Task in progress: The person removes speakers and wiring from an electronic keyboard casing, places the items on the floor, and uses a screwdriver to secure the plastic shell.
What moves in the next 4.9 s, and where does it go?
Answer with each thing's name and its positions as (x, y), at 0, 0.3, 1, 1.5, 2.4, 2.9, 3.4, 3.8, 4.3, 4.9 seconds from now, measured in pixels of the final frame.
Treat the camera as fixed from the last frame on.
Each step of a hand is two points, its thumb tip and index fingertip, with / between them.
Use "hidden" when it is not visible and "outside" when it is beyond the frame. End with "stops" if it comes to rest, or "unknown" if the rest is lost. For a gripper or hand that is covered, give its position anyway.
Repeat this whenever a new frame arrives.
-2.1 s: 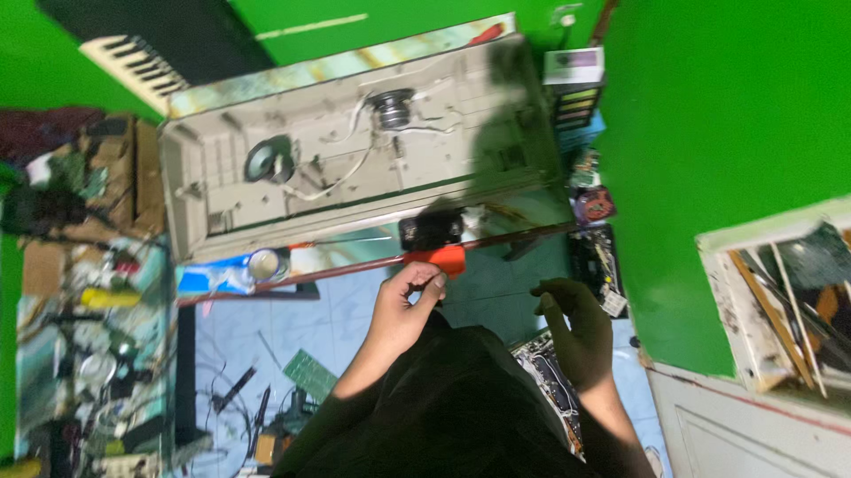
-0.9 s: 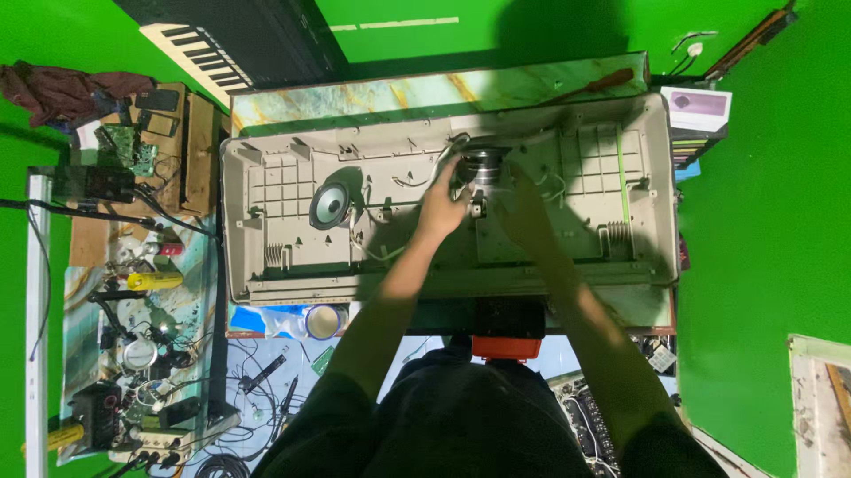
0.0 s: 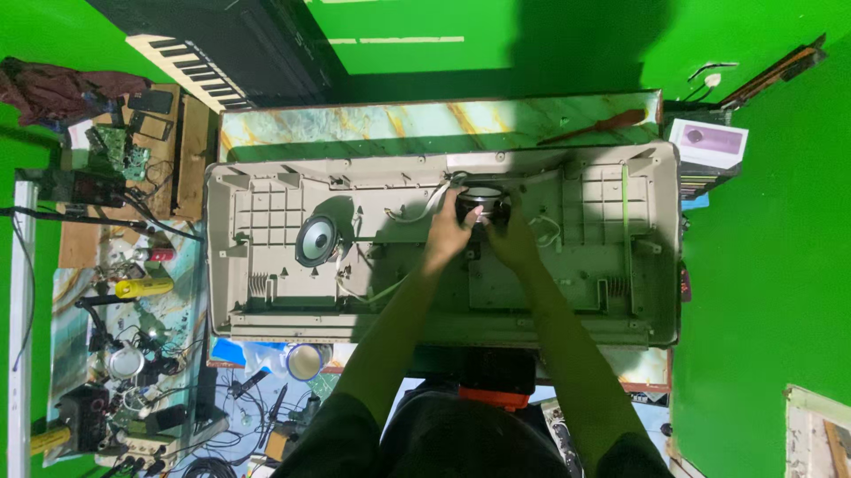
round speaker with black rim: (481, 204) (482, 205) (496, 200) (529, 275) (523, 361) (501, 379) (534, 465) (647, 414) (690, 380) (711, 370)
white speaker wiring: (399, 252) (399, 252) (408, 267) (419, 276) (431, 321) (428, 327) (471, 291) (467, 279) (474, 289) (470, 272)
left hand: (482, 209)/(464, 187) (479, 208)/(462, 188) (473, 229)/(467, 208) (426, 318)/(417, 287) (449, 346)/(469, 343) (448, 375)/(456, 371) (450, 299)/(446, 280) (422, 286)/(418, 264) (422, 301)/(398, 276) (373, 259)/(379, 278)
right hand: (483, 220)/(513, 186) (484, 222)/(512, 189) (485, 235)/(511, 191) (484, 310)/(524, 262) (502, 389)/(514, 333) (511, 428)/(481, 347) outside/(505, 401) (685, 475)/(639, 378) (719, 435)/(686, 350) (740, 424)/(709, 350)

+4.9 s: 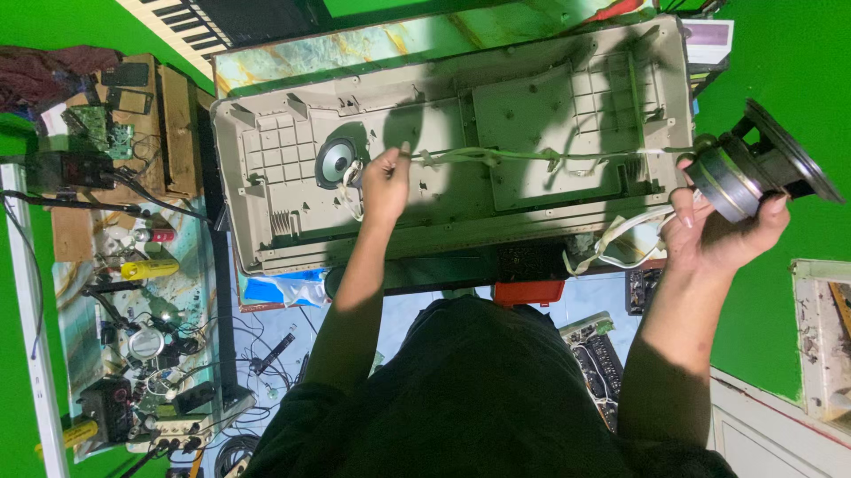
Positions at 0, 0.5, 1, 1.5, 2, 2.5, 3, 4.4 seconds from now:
round speaker with black rim: (755, 165) (790, 162) (812, 175) (774, 175) (616, 216) (578, 192) (554, 179) (597, 135)
white speaker wiring: (499, 157) (516, 150) (523, 148) (493, 160) (469, 179) (456, 136) (469, 140) (472, 146)
left hand: (405, 150)/(412, 170) (375, 142)/(377, 158) (339, 132)/(350, 159) (311, 148)/(326, 148) (486, 178)/(504, 202) (478, 172)/(491, 167) (465, 174)/(481, 181) (402, 157)/(413, 156)
right hand: (788, 201)/(749, 154) (823, 199)/(784, 153) (843, 216)/(818, 173) (779, 209)/(774, 179) (622, 236)/(614, 167) (578, 238)/(587, 176) (551, 224)/(542, 175) (585, 187)/(564, 109)

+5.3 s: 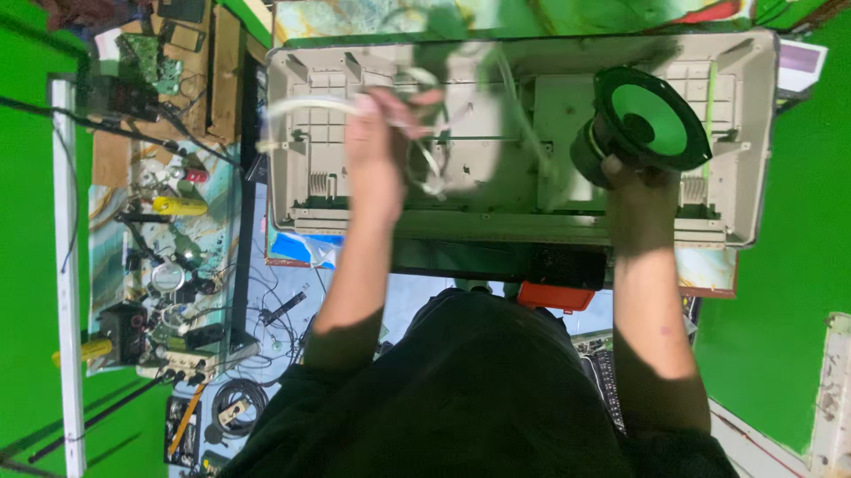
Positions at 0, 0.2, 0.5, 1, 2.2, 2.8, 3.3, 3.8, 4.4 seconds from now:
round speaker with black rim: (641, 127) (587, 127) (506, 133) (477, 145) (498, 153) stops
white speaker wiring: (406, 117) (354, 137) (338, 194) (360, 239) (417, 282) (443, 295) (395, 302) (429, 279) (431, 241)
left hand: (369, 100)/(399, 115) (245, 128)/(282, 127) (262, 186)/(296, 187) (309, 255)/(335, 242) (379, 310)/(400, 296) (420, 324)/(445, 332) (317, 310)/(328, 325) (342, 293)/(346, 311) (427, 216)/(442, 220)
right hand: (598, 160)/(627, 109) (560, 145)/(575, 110) (482, 153)/(498, 128) (471, 171)/(494, 136) (508, 181)/(514, 151) (447, 258)/(425, 276) (463, 220)/(454, 217) (448, 231)/(441, 242) (432, 232)/(424, 241)

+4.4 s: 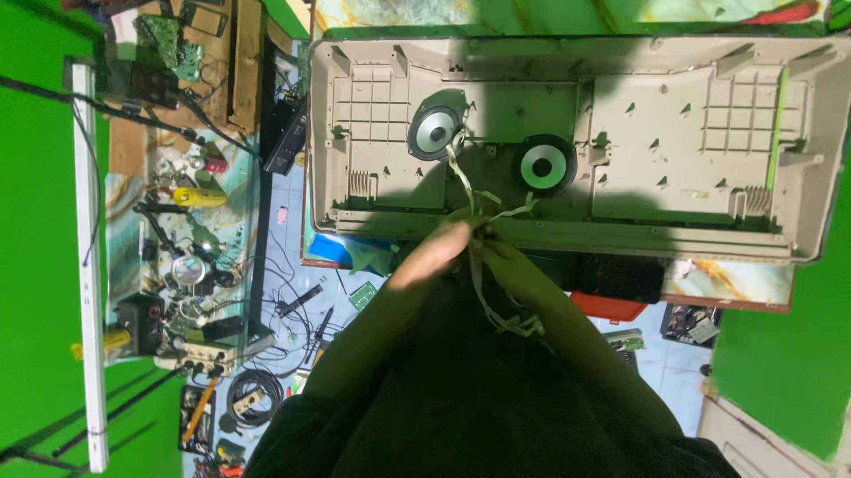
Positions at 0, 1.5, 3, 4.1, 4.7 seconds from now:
round speaker with black rim: (544, 165) (544, 165) hidden (450, 468) outside
round speaker with gray rim: (436, 131) (436, 131) hidden (503, 383) outside
white speaker wiring: (479, 252) (495, 223) (517, 186) (500, 454) outside
left hand: (476, 227)/(490, 230) (471, 161)/(483, 164) (457, 137)/(476, 133) (469, 450)/(480, 438) outside
right hand: (481, 243)/(471, 252) (490, 174)/(484, 183) (504, 102)/(498, 139) (495, 465)/outside outside

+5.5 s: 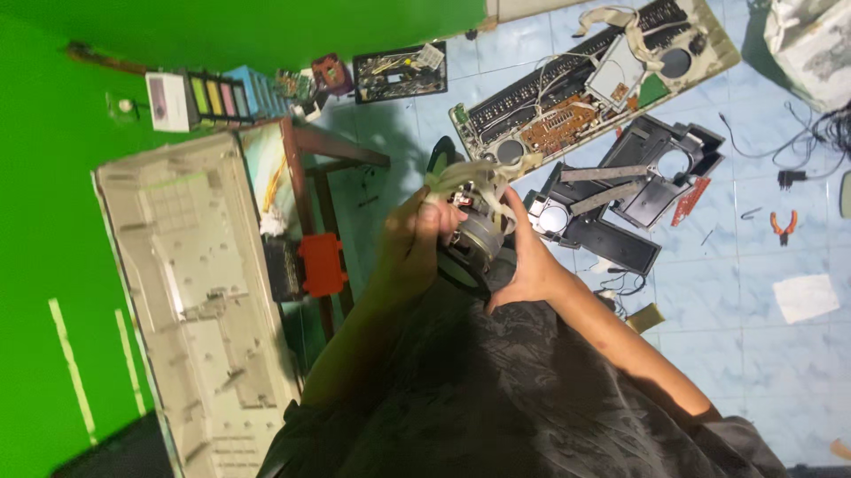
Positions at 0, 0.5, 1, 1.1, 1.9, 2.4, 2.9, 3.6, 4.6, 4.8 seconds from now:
round speaker with black rim: (479, 244) (512, 142) (581, 204) (596, 229) (652, 343) (621, 270) (566, 257) (688, 333) (697, 461) (709, 457)
round speaker with gray rim: (443, 166) (487, 52) (594, 115) (615, 138) (682, 270) (569, 189) (598, 207) (639, 232) (696, 416) (678, 375)
white speaker wiring: (472, 182) (542, 57) (662, 155) (690, 191) (832, 341) (719, 195) (685, 193) (821, 271) outside (783, 401)
left hand: (428, 202)/(445, 224) (494, 73)/(509, 77) (627, 142)/(595, 172) (659, 176)/(617, 201) (804, 349)/(778, 369) (691, 222)/(693, 250) (657, 225)/(646, 252) (783, 289)/(744, 321) outside (746, 432)/(778, 411)
right hand: (487, 312)/(511, 190) (490, 166)/(537, 114) (555, 218)/(606, 196) (573, 242)/(614, 221) (651, 345)/(639, 310) (631, 259)/(616, 227) (607, 231)/(580, 194) (700, 329)/(677, 297) (693, 466)/(700, 423) (705, 458)/(708, 402)

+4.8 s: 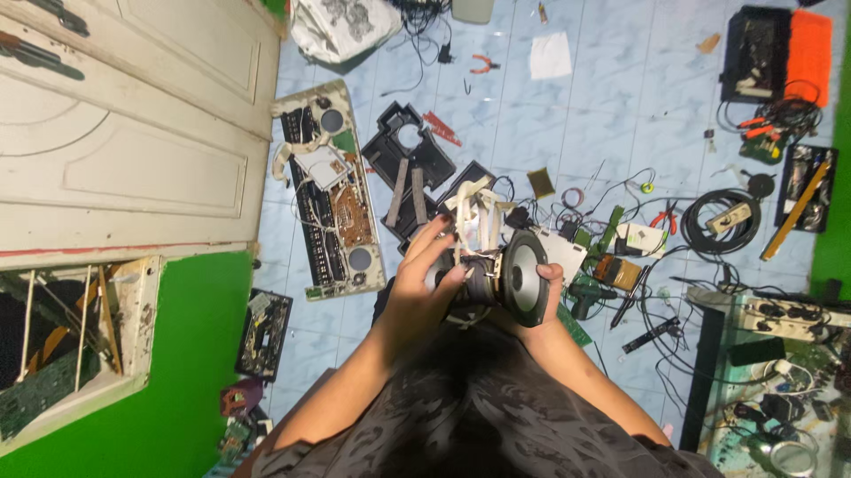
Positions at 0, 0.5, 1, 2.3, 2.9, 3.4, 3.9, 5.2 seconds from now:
round speaker with black rim: (519, 278) (435, 280) (372, 295) (657, 183) outside outside outside (527, 55)
round speaker with gray rim: (449, 276) (377, 277) (326, 286) (609, 142) outside outside outside (517, 88)
white speaker wiring: (476, 212) (391, 215) (330, 237) (656, 77) outside outside outside (494, 65)
left hand: (460, 272)/(457, 238) (364, 261)/(383, 253) (329, 272)/(340, 250) (615, 112)/(630, 110) outside outside outside (510, 96)/(512, 97)
right hand: (542, 266)/(501, 244) (463, 272)/(427, 256) (394, 277)/(351, 269) (681, 185)/(655, 179) outside outside outside (527, 43)/(525, 53)

